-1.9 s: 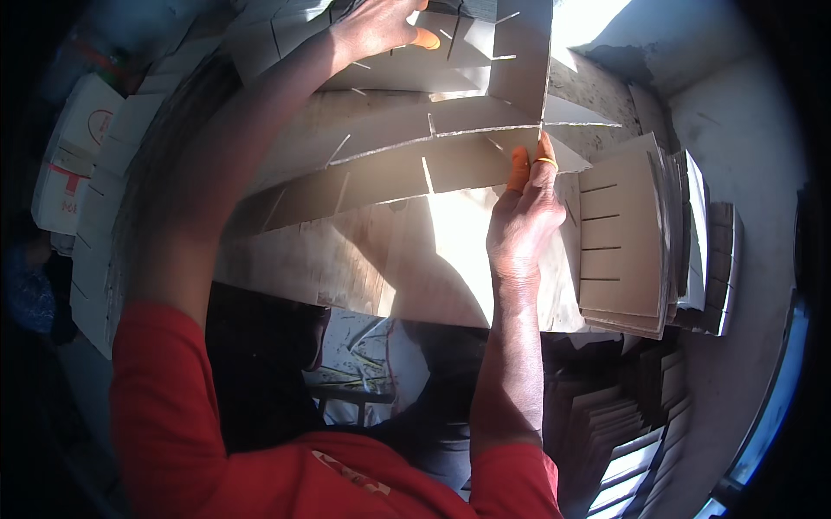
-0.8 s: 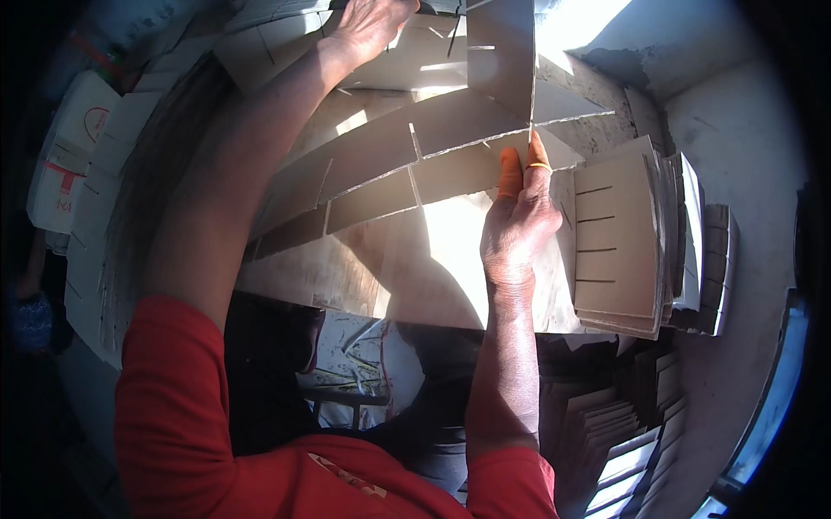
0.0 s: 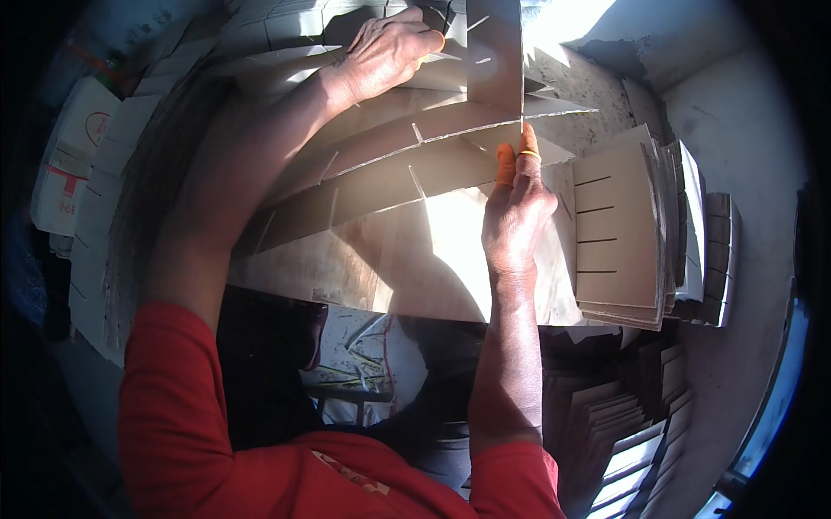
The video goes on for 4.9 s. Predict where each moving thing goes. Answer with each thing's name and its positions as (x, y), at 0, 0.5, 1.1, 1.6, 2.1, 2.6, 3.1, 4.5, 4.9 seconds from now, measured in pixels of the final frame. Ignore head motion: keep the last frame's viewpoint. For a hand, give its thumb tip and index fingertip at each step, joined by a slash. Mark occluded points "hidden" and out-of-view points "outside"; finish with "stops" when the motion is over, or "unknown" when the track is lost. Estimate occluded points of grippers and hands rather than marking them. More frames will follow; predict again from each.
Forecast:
slotted cardboard divider grid: (426, 149) (423, 148) (417, 150) (417, 151) (422, 148) (420, 149) (415, 150) (404, 151) (411, 140)
long slotted cardboard strip: (377, 73) (376, 73) (377, 68) (377, 76) (380, 74) (378, 81) (375, 78) (377, 93) (384, 102)
left hand: (413, 51)/(424, 47) (402, 50)/(408, 44) (403, 52)/(417, 46) (408, 60)/(414, 61) (405, 58)/(411, 55) (404, 71)/(405, 65) (400, 64)/(407, 57) (404, 87)/(415, 74) (398, 25)/outside
right hand: (506, 154)/(526, 124) (507, 156)/(517, 129) (499, 156)/(526, 116) (500, 156)/(523, 119) (506, 152)/(528, 116) (504, 156)/(524, 118) (498, 158)/(519, 119) (486, 163)/(502, 124) (490, 152)/(507, 124)

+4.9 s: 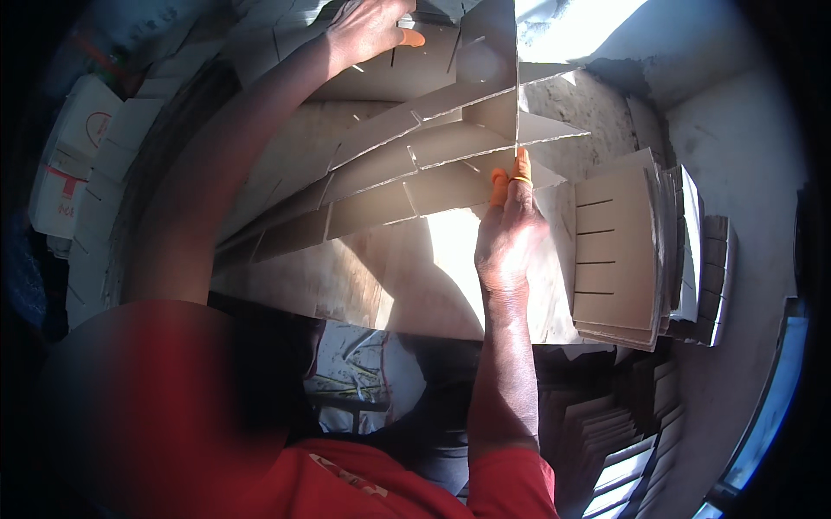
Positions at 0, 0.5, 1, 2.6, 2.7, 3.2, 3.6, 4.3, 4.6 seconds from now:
slotted cardboard divider grid: (422, 162) (434, 167) (435, 169) (426, 182) (430, 182) (442, 175) (442, 180) (428, 184) (434, 185)
long slotted cardboard strip: (396, 122) (411, 126) (411, 127) (401, 136) (400, 133) (422, 134) (422, 138) (414, 138) (420, 139)
left hand: (412, 41)/(409, 11) (401, 30)/(409, 22) (416, 46)/(412, 44) (426, 46)/(434, 41) (416, 41)/(425, 36) (437, 42)/(435, 42) (435, 39)/(432, 43) (424, 51)/(435, 43) (428, 63)/(431, 59)
right hand: (500, 178)/(518, 151) (514, 183)/(533, 155) (517, 188)/(546, 153) (515, 197)/(533, 170) (520, 193)/(541, 166) (528, 198)/(560, 163) (529, 202)/(559, 160) (515, 200)/(531, 175) (515, 201)/(532, 179)

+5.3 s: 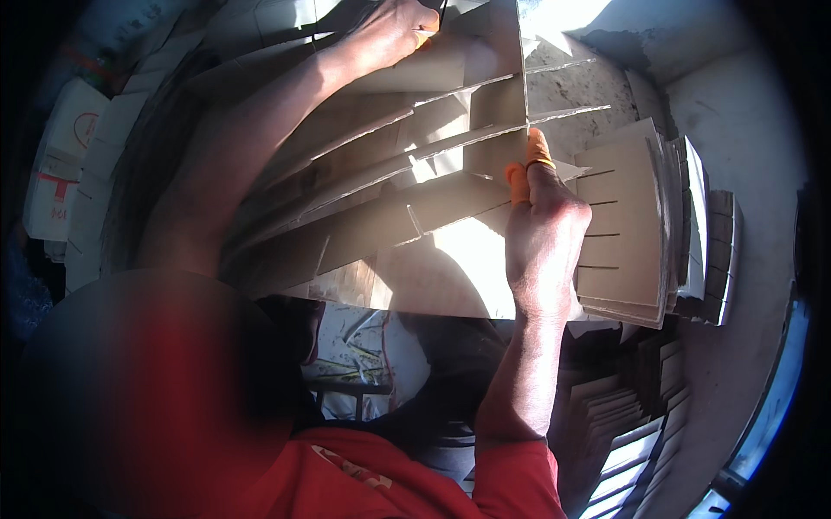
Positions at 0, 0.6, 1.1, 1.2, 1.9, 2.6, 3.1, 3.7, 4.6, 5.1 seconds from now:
slotted cardboard divider grid: (415, 162) (402, 182) (397, 186) (398, 188) (381, 197) (381, 211) (379, 196) (374, 180) (379, 194) (387, 179)
long slotted cardboard strip: (396, 113) (388, 138) (386, 141) (387, 143) (356, 153) (359, 180) (361, 179) (360, 164) (377, 133) (384, 124)
long slotted cardboard strip: (370, 64) (367, 81) (370, 83) (371, 84) (358, 88) (341, 100) (351, 115) (356, 90) (376, 95) (369, 98)
left hand: (412, 30)/(415, 31) (426, 65)/(428, 64) (413, 69)/(425, 70) (413, 74)/(427, 73) (358, 77)/(380, 60) (387, 87)/(380, 86) (406, 101)/(409, 68) (360, 159)/(364, 158) (361, 155)/(365, 122) (306, 147)/(313, 145)
right hand: (512, 176)/(525, 151) (519, 208)/(524, 183) (534, 228)/(532, 200) (535, 231)/(532, 200) (562, 129)/(597, 123) (499, 129)/(511, 113) (491, 108)/(499, 97) (545, 252)/(550, 207) (542, 253)/(574, 214) (554, 270)/(554, 232)

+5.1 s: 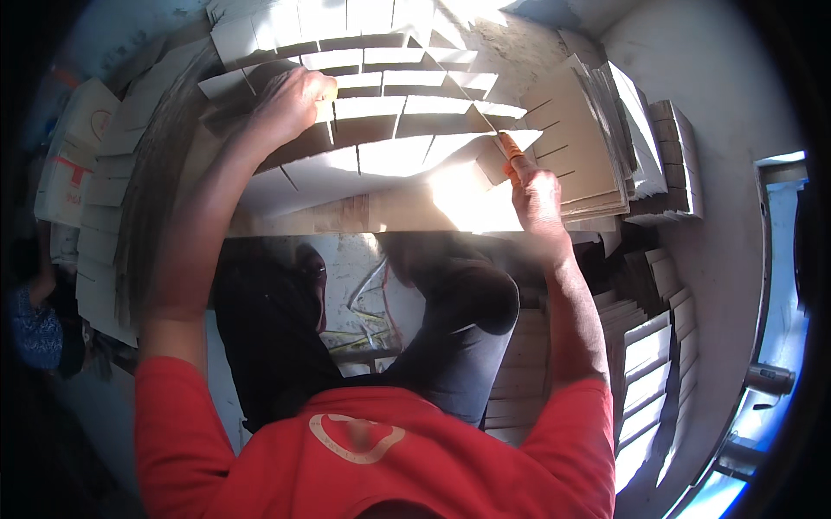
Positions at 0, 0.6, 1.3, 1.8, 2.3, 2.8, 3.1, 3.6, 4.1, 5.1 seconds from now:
slotted cardboard divider grid: (370, 119) (370, 121) (364, 121) (367, 121) (360, 123) (353, 119) (350, 118) (349, 115) (348, 113) (353, 122)
long slotted cardboard strip: (364, 83) (359, 90) (357, 87) (353, 88) (348, 90) (331, 91) (328, 91) (326, 89) (325, 86) (332, 91)
long slotted cardboard strip: (353, 60) (351, 62) (338, 62) (339, 62) (337, 63) (316, 65) (309, 66) (306, 63) (305, 62) (313, 69)
short slotted cardboard sheet: (571, 136) (571, 136) (592, 108) (600, 108) (600, 64) (457, 81) (448, 78) (431, 84) (413, 91) (410, 127)
left hand: (310, 100)/(315, 98) (310, 125)/(310, 111) (330, 118)/(319, 97) (366, 150)/(359, 129) (365, 156)/(361, 136) (367, 150)/(365, 146) (368, 146)/(368, 145) (374, 145)/(373, 141) stops
right hand: (514, 171)/(504, 137) (593, 176)/(613, 159) (632, 137)/(635, 145) (628, 137)/(636, 145) (651, 111)/(651, 115) (536, 95)/(548, 59) (528, 92)/(540, 56) (497, 99)/(507, 59) (450, 121)/(454, 75) (435, 178)/(428, 103)

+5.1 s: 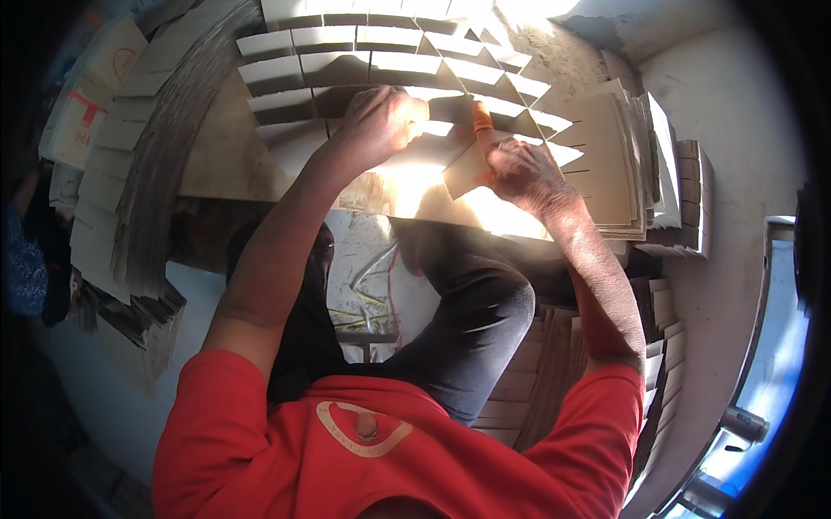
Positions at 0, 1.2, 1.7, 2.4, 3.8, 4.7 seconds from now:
slotted cardboard divider grid: (396, 101) (391, 103) (377, 99) (376, 94) (394, 105) (361, 102)
long slotted cardboard strip: (377, 66) (373, 69) (356, 66) (356, 66) (378, 67) (363, 51)
long slotted cardboard strip: (366, 39) (364, 41) (341, 40) (338, 40) (370, 43) hidden
short slotted cardboard sheet: (457, 117) (446, 103) hidden hidden (463, 104) (444, 87)
short slotted cardboard sheet: (592, 158) (639, 77) (432, 63) (397, 64) (432, 103) (394, 95)
short slotted cardboard sheet: hidden (601, 180) (601, 180) (601, 180) (647, 95) (260, 75)
left hand: (418, 126)/(411, 123) (347, 141)/(347, 117) (355, 142)/(352, 128) (364, 134)/(354, 132) (322, 145)/(319, 105) (305, 143)/(299, 141)
right hand: (472, 172)/(479, 97) (657, 130)/(683, 114) (499, 83)/(513, 27) (461, 99)/(447, 47) (661, 135)/(673, 135) (384, 61)/(390, 14)

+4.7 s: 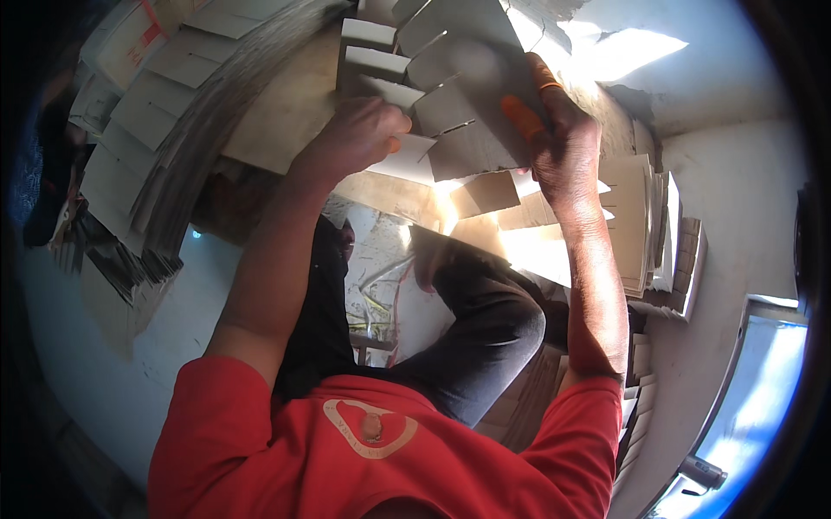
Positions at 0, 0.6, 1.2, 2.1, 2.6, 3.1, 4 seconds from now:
slotted cardboard divider grid: (454, 123) (461, 112) (465, 117) (440, 119) (406, 122) (182, 85) hidden
long slotted cardboard strip: (472, 78) (468, 65) (473, 67) (440, 84) hidden hidden hidden
short slotted cardboard sheet: (504, 134) (496, 126) (496, 129) (472, 127) hidden hidden hidden
short slotted cardboard sheet: (474, 88) (441, 91) (434, 87) (412, 112) hidden hidden hidden
left hand: (388, 143)/(385, 140) (396, 141)/(392, 136) (394, 142)/(397, 137) (424, 130)/(443, 82) (419, 138)/(427, 125) (190, 93)/(177, 75) unknown
right hand: (513, 105)/(527, 65) (475, 125)/(476, 87) (463, 131)/(457, 99) (531, 112)/(547, 105) (520, 181)/(528, 152) (490, 296)/(503, 284) (460, 312)/(464, 307)

